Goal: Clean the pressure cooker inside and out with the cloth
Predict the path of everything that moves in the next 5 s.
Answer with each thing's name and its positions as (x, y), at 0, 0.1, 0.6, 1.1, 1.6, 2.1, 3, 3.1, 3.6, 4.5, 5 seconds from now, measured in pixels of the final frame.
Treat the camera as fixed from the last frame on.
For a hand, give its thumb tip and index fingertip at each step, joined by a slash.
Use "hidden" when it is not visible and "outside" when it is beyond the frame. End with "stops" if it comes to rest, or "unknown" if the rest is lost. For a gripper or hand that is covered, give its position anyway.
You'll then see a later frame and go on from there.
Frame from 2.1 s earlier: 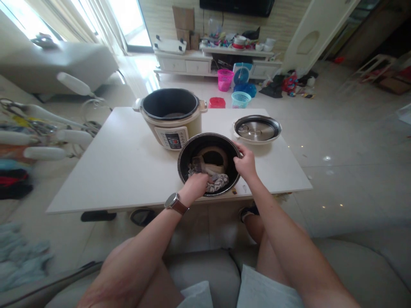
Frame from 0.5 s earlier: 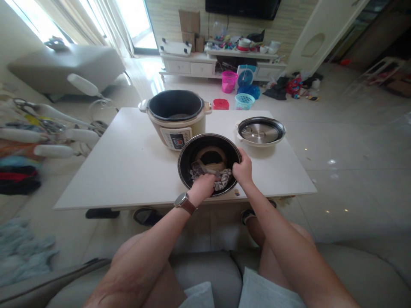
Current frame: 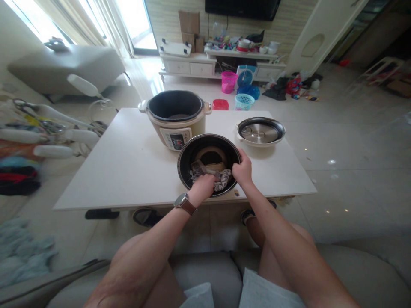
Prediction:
beige patterned cloth: (213, 175) (213, 175) (211, 178) (221, 175) (220, 178) (216, 177) (216, 176) (216, 176) (216, 175) (215, 175) (223, 173)

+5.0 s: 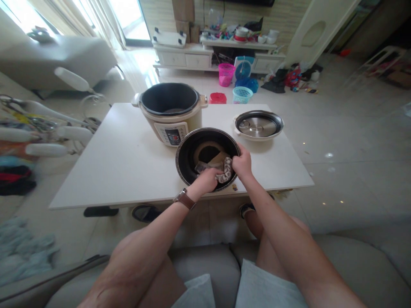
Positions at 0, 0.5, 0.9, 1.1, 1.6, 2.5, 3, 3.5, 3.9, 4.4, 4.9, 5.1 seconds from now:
beige patterned cloth: (220, 168) (215, 172) (214, 169) (213, 169) (213, 164) (210, 172) (223, 165) (212, 173) (212, 169) (217, 163) (213, 172) (212, 171)
left hand: (214, 178)/(226, 175) (208, 179)/(218, 178) (208, 178)/(218, 176) (208, 179)/(218, 174) (204, 169)/(213, 164) (202, 176)/(210, 177) (220, 176)/(230, 170) (204, 180)/(212, 179) (205, 177)/(213, 175) (213, 174)/(221, 167) (204, 179)/(213, 178) (205, 178)/(213, 176)

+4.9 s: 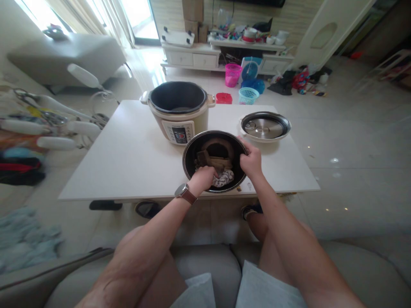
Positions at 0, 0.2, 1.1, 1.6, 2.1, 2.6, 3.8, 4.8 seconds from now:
black inner pot: (215, 161) (213, 159) (213, 159) (217, 157) (214, 157) (212, 157) (207, 161) (208, 161)
beige patterned cloth: (218, 172) (216, 171) (214, 172) (220, 170) (220, 169) (225, 162) (223, 163) (219, 160)
left hand: (209, 178)/(217, 178) (209, 178)/(217, 176) (207, 180)/(214, 178) (211, 178)/(221, 176) (212, 178)/(222, 172) (219, 173)/(230, 165) (218, 175)/(229, 173) (209, 166)/(219, 161)
right hand: (240, 156)/(232, 139) (238, 158)/(232, 139) (237, 152)/(233, 142) (238, 153)/(235, 140) (235, 156)/(234, 140) (236, 158)/(234, 141) (232, 159)/(229, 142) (233, 157)/(229, 142)

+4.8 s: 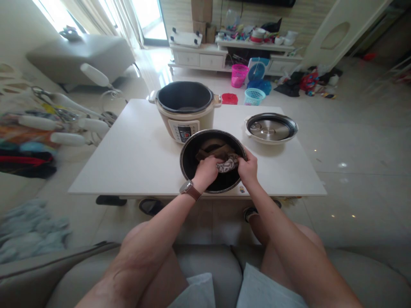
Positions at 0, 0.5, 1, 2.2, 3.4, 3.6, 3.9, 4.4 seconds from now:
beige patterned cloth: (223, 160) (222, 167) (220, 169) (225, 164) (219, 160) (213, 150) (222, 166) (217, 172)
left hand: (213, 166)/(224, 161) (216, 176)/(227, 175) (214, 179)/(224, 179) (223, 175)/(234, 171) (213, 164)/(219, 156) (202, 157)/(208, 144) (217, 174)/(229, 171) (209, 178)/(217, 179)

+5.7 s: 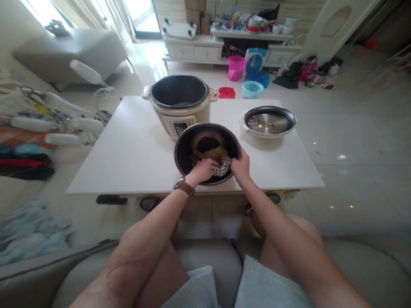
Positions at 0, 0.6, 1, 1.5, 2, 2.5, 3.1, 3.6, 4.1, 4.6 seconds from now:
beige patterned cloth: (216, 163) (217, 166) (219, 165) (213, 167) (223, 165) (214, 166) (216, 170) (211, 152) (215, 167) (215, 166)
left hand: (211, 170)/(220, 167) (208, 172)/(216, 173) (211, 171)/(222, 170) (205, 173)/(211, 174) (215, 173)/(225, 170) (207, 170)/(214, 170) (207, 173)/(215, 176) (196, 154)/(207, 148) (210, 174)/(217, 175) (207, 171)/(214, 171)
right hand: (233, 159)/(229, 142) (237, 153)/(234, 135) (236, 155)/(234, 136) (237, 154)/(233, 139) (237, 154)/(232, 140) (234, 158)/(231, 143) (235, 158)/(234, 144) (234, 158)/(230, 144) (236, 157)/(233, 143) (236, 152)/(233, 137)

